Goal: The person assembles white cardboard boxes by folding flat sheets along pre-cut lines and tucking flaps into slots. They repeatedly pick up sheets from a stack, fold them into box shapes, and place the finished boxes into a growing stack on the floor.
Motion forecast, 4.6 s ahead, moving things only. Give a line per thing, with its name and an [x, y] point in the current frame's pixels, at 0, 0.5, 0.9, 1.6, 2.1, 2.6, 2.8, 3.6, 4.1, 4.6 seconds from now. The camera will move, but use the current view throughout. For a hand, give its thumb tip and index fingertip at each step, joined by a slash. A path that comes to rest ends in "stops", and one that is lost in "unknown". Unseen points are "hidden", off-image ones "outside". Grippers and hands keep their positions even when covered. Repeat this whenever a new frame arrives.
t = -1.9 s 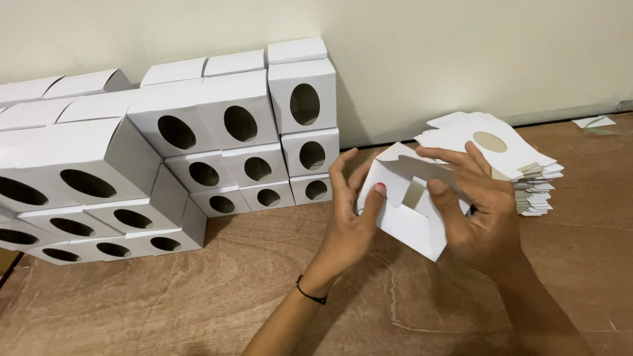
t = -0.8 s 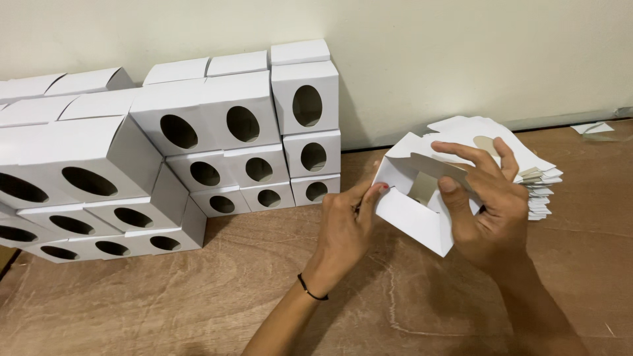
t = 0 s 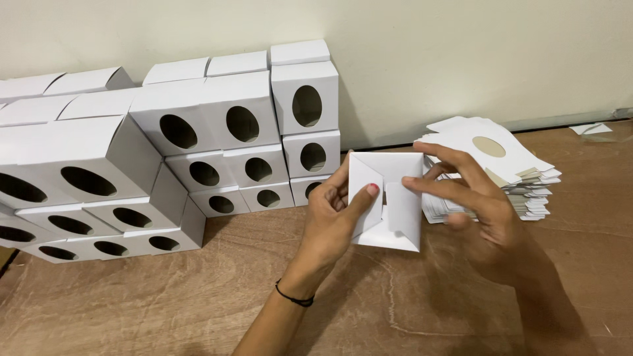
white cardboard box with oval window: [386, 201] [389, 199] [389, 202] [391, 201] [409, 194] [421, 175] [426, 169] [382, 175] [402, 175] [409, 191]
left hand: [377, 193]/[359, 157] [379, 191]/[365, 155] [373, 187]/[362, 154] [359, 192]/[365, 155] [404, 221]/[383, 150] [406, 222]/[384, 153] [395, 235]/[373, 149] [393, 227]/[344, 154] [411, 234]/[365, 158] [404, 254]/[385, 155]
right hand: [446, 221]/[411, 186] [405, 214]/[428, 212] [397, 220]/[406, 203] [398, 219]/[399, 165] [408, 241]/[426, 150] [424, 228]/[482, 125] [421, 252]/[484, 136] [380, 211]/[380, 193] [388, 210]/[387, 202] [433, 186]/[423, 167]

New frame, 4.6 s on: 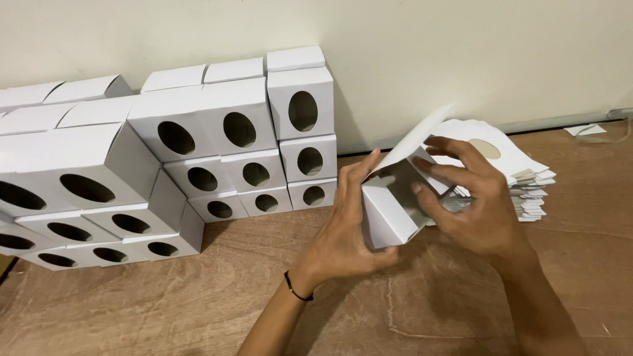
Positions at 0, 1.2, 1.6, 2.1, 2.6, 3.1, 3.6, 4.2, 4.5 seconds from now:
white cardboard box with oval window: [401, 193] [391, 223] [378, 214] [385, 213] [388, 225] [377, 222] [367, 220] stops
left hand: [398, 255]/[377, 158] [358, 245]/[357, 186] [348, 190]/[358, 170] [385, 206]/[382, 193] [368, 190]/[367, 201] [360, 192]/[361, 202] [355, 235]/[357, 215] [362, 235]/[365, 227] [370, 246]/[343, 200]
right hand: [424, 187]/[414, 169] [437, 291]/[399, 198] [395, 271]/[376, 199] [391, 207]/[396, 191] [408, 186]/[396, 193] [380, 234]/[384, 192] [377, 238]/[375, 211] [369, 234]/[370, 229] [377, 223]/[377, 218]

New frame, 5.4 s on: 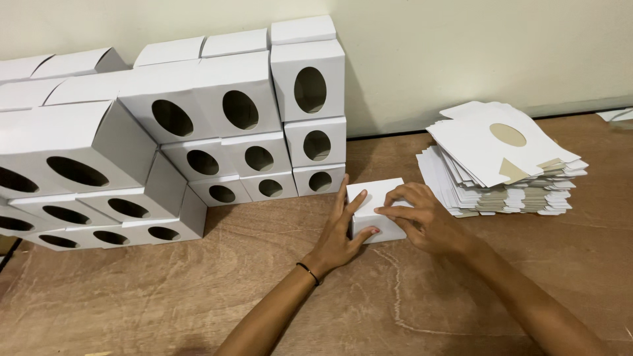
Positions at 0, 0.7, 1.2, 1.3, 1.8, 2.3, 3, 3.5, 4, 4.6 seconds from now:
white cardboard box with oval window: [377, 210] [379, 212] [395, 225] [403, 223] [394, 217] [270, 216] [210, 212] stops
flat white cardboard box blank: [503, 141] [503, 141] [503, 141] [503, 141] [503, 141] [503, 141] [503, 141] [503, 141] [502, 141] [538, 109]
left hand: [378, 234]/[367, 194] [379, 237]/[354, 193] [347, 213]/[340, 204] [352, 222]/[351, 211] [373, 240]/[363, 217] [256, 242]/[248, 231] [222, 243]/[202, 237] [314, 258]/[313, 258] [363, 238]/[365, 240] [360, 234]/[359, 237]
right hand: [393, 221]/[381, 221] [384, 234]/[379, 225] [417, 237]/[430, 227] [419, 234]/[428, 208] [407, 244]/[424, 191] [296, 241]/[307, 217] [253, 252]/[249, 222] [358, 193]/[353, 185] [480, 185]/[475, 184] [583, 130]/[583, 127]

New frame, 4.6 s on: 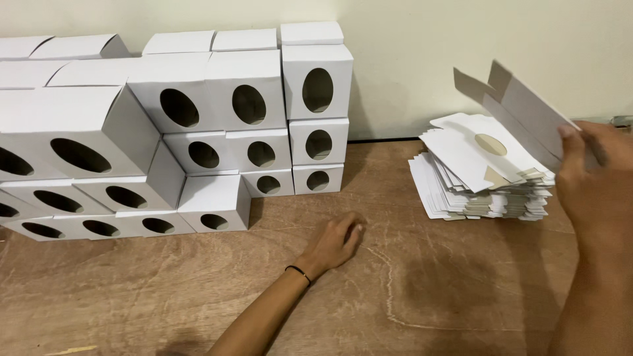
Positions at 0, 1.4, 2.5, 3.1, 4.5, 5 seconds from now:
flat white cardboard box blank: [529, 119] [368, 233] [336, 198] [339, 202] [372, 206] [366, 203]
left hand: [361, 231]/[359, 234] [329, 210]/[361, 194] [291, 214]/[332, 178] [301, 228]/[336, 189] [370, 222]/[329, 156] [354, 233]/[338, 155]
right hand: [570, 138]/[570, 135] [351, 266]/[373, 232] [324, 255]/[351, 201] [332, 245]/[355, 207] [378, 210]/[381, 190] [377, 209]/[394, 236]

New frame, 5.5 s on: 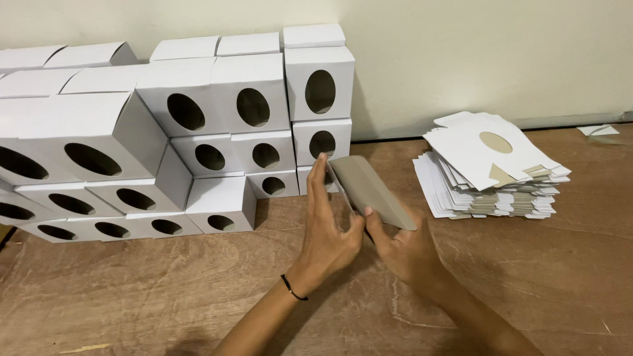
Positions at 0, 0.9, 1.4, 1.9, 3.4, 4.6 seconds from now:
flat white cardboard box blank: [364, 198] [365, 209] [365, 231] [392, 197] [379, 217] [374, 224]
left hand: [361, 224]/[324, 157] [360, 223]/[351, 157] [350, 208]/[346, 172] [321, 190]/[349, 181] [358, 214]/[374, 228] [354, 214]/[371, 228]
right hand: [358, 210]/[359, 218] [372, 245]/[370, 188] [384, 286]/[376, 209] [405, 252]/[400, 195] [347, 200]/[394, 124] [310, 170]/[362, 103]

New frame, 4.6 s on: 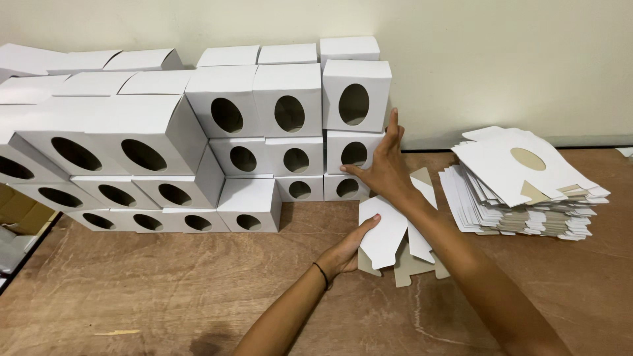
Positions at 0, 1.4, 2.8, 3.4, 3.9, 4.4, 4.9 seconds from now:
flat white cardboard box blank: [399, 232] [402, 226] [419, 245] [417, 237] [423, 243] [425, 242] [434, 223]
left hand: [379, 222]/[394, 237] [377, 217]/[394, 232] [400, 225]/[405, 239] [382, 217]/[384, 227] [379, 234]/[394, 243] [387, 225]/[413, 237] [420, 239]/[398, 220]
right hand: [340, 175]/[397, 113] [374, 124]/[384, 113] [430, 244]/[437, 239] [456, 242]/[445, 264] [485, 267]/[466, 218] [457, 266]/[461, 231] [460, 246]/[464, 241]

